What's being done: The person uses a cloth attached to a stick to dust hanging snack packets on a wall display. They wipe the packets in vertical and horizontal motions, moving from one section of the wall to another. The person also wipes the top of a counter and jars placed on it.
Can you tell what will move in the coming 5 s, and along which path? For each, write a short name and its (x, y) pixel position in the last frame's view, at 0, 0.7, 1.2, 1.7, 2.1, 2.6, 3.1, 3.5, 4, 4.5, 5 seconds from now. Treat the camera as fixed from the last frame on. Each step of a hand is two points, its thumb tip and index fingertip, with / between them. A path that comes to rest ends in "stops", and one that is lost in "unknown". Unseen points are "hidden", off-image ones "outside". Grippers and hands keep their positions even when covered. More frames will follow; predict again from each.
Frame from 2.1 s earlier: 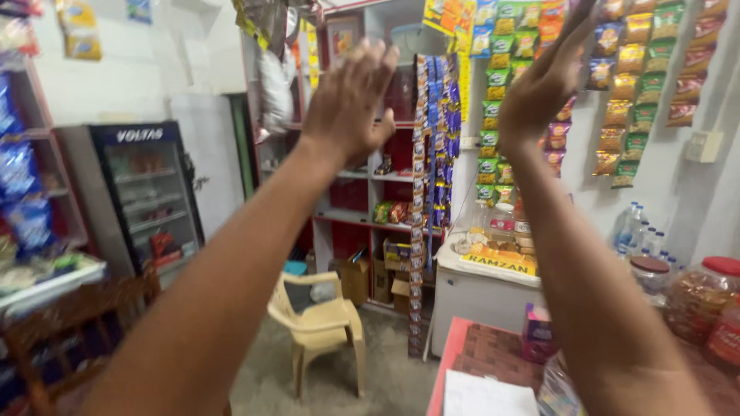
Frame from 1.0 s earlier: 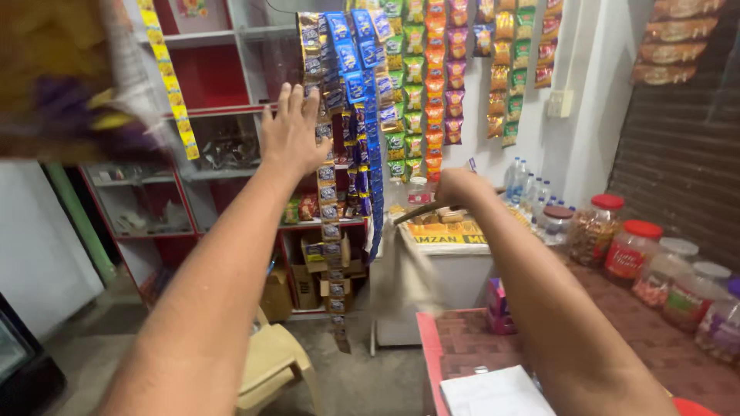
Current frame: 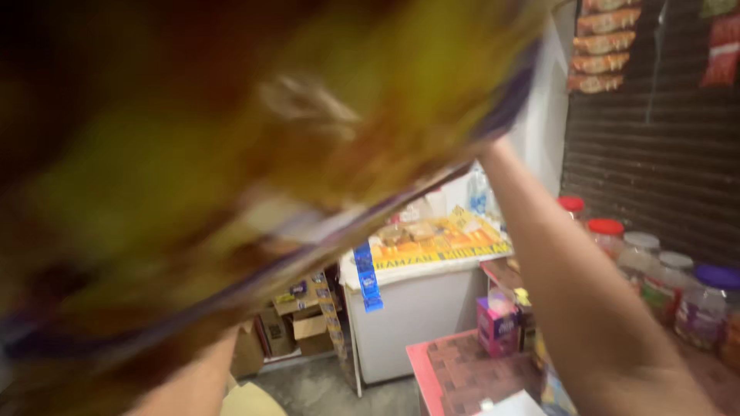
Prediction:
cloth duster on a wooden stick: hidden (395, 97) (392, 45) outside (392, 167) (389, 22) (456, 5) (364, 171) (416, 44) (361, 101) (412, 71)
left hand: (332, 146)/(320, 97) (338, 122)/(320, 72) (360, 130)/(344, 84) (362, 122)/(344, 77) (387, 136)/(371, 90) (392, 131)/(374, 87) (356, 130)/(336, 93) (346, 141)/(325, 110) (355, 142)/(341, 112) (361, 138)/(351, 116) (367, 114)/(356, 106)
right hand: (431, 140)/(432, 139) (434, 98)/(440, 98) (440, 157)/(443, 150) (436, 68)/(449, 31) (429, 143)/(423, 139) (429, 133)/(423, 115) (445, 80)/(467, 48) (399, 152)/(401, 153) (417, 106)/(426, 76) (410, 106)/(407, 97) (408, 87)/(415, 73)

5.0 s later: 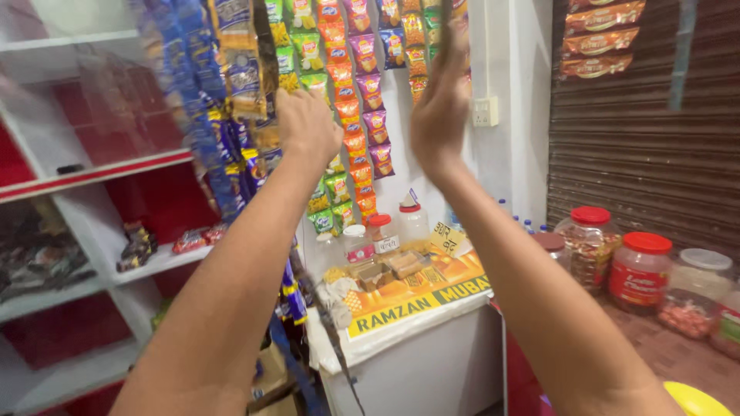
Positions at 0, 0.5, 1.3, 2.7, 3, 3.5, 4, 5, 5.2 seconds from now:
cloth duster on a wooden stick: (445, 23) (345, 121) (315, 86) (363, 68) (340, 97) (332, 98) (401, 56) (384, 135) (393, 99)
left hand: (331, 125)/(308, 111) (321, 116)/(301, 98) (315, 88)/(309, 59) (312, 102)/(299, 85) (319, 102)/(312, 95) (323, 108)/(315, 97) (345, 120)/(333, 101) (379, 110)/(368, 91) (383, 105)/(373, 86)
right hand: (433, 61)/(453, 25) (375, 101)/(379, 74) (365, 127)/(359, 124) (372, 88)/(367, 78) (375, 87)/(367, 83) (373, 113)/(370, 112) (396, 87)/(402, 71) (414, 126)/(414, 126) (420, 81)/(416, 80)

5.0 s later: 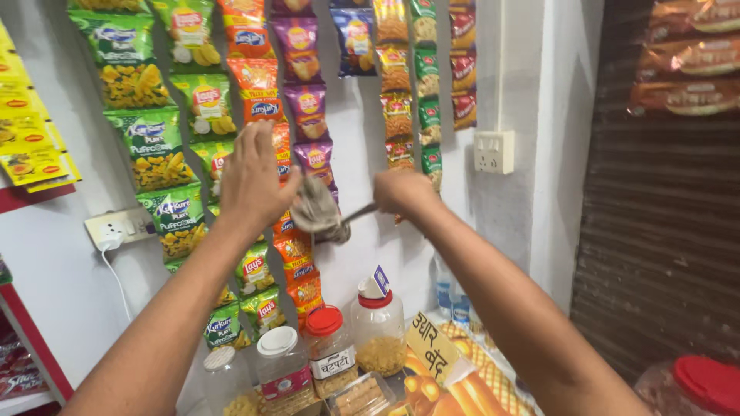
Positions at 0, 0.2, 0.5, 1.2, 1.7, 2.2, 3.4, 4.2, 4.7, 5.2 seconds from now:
cloth duster on a wooden stick: (320, 210) (332, 141) (426, 27) (482, 5) (371, 59) (367, 121) (592, 36) outside (508, 62) (492, 52)
left hand: (298, 166)/(269, 121) (308, 154)/(281, 108) (326, 148)/(313, 92) (344, 94)/(314, 39) (335, 93)/(305, 34) (313, 73)/(283, 18) (394, 118)/(373, 85) (416, 109)/(396, 75) (415, 89)/(390, 55) (412, 83)/(398, 42)
right hand: (383, 196)/(385, 195) (397, 105)/(388, 102) (422, 111)/(425, 63) (474, 80)/(483, 29) (472, 79)/(461, 56) (450, 114)/(443, 112) (568, 47)/(562, 52) (577, 59)/(604, 21) (560, 74)/(562, 45) (541, 86)/(543, 79)

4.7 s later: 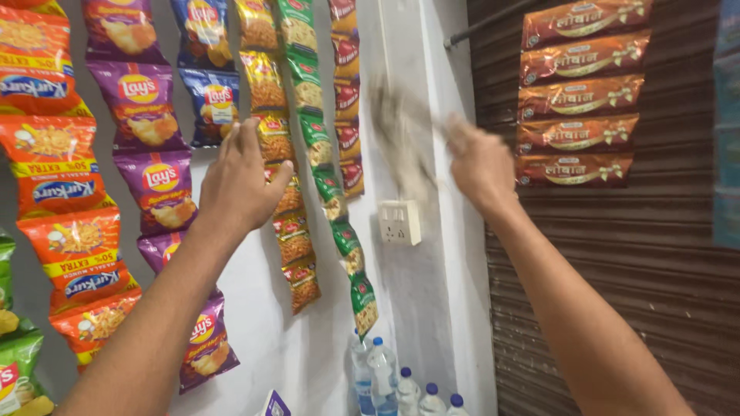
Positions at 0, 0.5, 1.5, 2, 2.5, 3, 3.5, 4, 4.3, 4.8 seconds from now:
cloth duster on a wooden stick: (402, 133) (382, 121) (402, 109) outside outside (263, 57) outside outside outside outside
left hand: (290, 164)/(250, 120) (283, 156)/(256, 102) (232, 102)/(205, 41) outside (178, 1)/outside (109, 37)/outside outside outside unknown
right hand: (459, 147)/(456, 117) (437, 157)/(438, 150) (434, 72)/(422, 59) (374, 57)/(385, 42) outside (321, 28)/(337, 28) outside outside outside outside

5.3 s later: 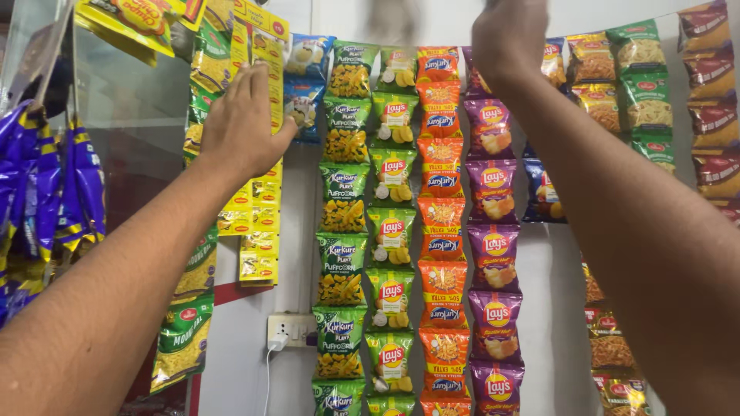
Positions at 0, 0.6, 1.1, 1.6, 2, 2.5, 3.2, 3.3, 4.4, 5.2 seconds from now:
cloth duster on a wooden stick: (393, 21) (349, 96) (375, 209) (360, 150) (346, 100) (352, 100) (334, 86) (381, 51) (320, 101) (353, 82)
left hand: (289, 119)/(259, 65) (304, 122)/(282, 59) (335, 164)/(341, 101) (326, 139)/(314, 65) (273, 156)/(253, 81) (292, 159)/(275, 106) (313, 147)/(298, 102) (315, 148)/(300, 101) (304, 148)/(282, 98) (324, 159)/(305, 107)
right hand: (495, 6)/(491, 10) (479, 61)/(463, 52) (489, 131)/(474, 134) outside/(496, 9) (411, 123)/(423, 124) (393, 127)/(389, 120) (416, 124)/(404, 101) (426, 123)/(421, 90) (399, 142)/(382, 122) (415, 127)/(405, 112)

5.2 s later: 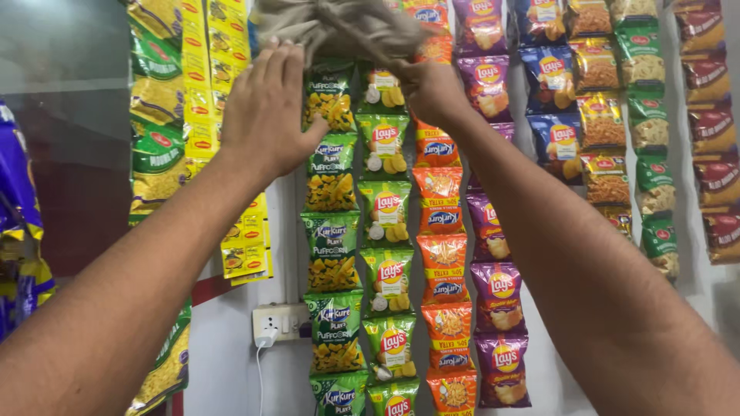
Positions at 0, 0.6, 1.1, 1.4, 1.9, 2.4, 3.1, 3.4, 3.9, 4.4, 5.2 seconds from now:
cloth duster on a wooden stick: (341, 25) (452, 32) (359, 100) (408, 107) (367, 143) (384, 145) (394, 205) (482, 162) (469, 250) (457, 286) (434, 328)
left hand: (320, 118)/(292, 49) (342, 150)/(320, 95) (351, 175)/(329, 120) (361, 197)/(329, 150) (343, 211)/(311, 164) (350, 224)/(321, 180) (372, 247)/(341, 205) (407, 250)/(379, 205) (439, 295)/(412, 250) (432, 361)/(411, 308) (390, 368)/(363, 326)
right hand: (416, 81)/(404, 64) (444, 108)/(432, 94) (452, 155)/(433, 134) (462, 179)/(435, 149) (467, 188)/(437, 167) (499, 199)/(474, 178) (522, 250)/(498, 221) (538, 277)/(518, 240) (571, 363)/(542, 314) outside/(558, 379) outside

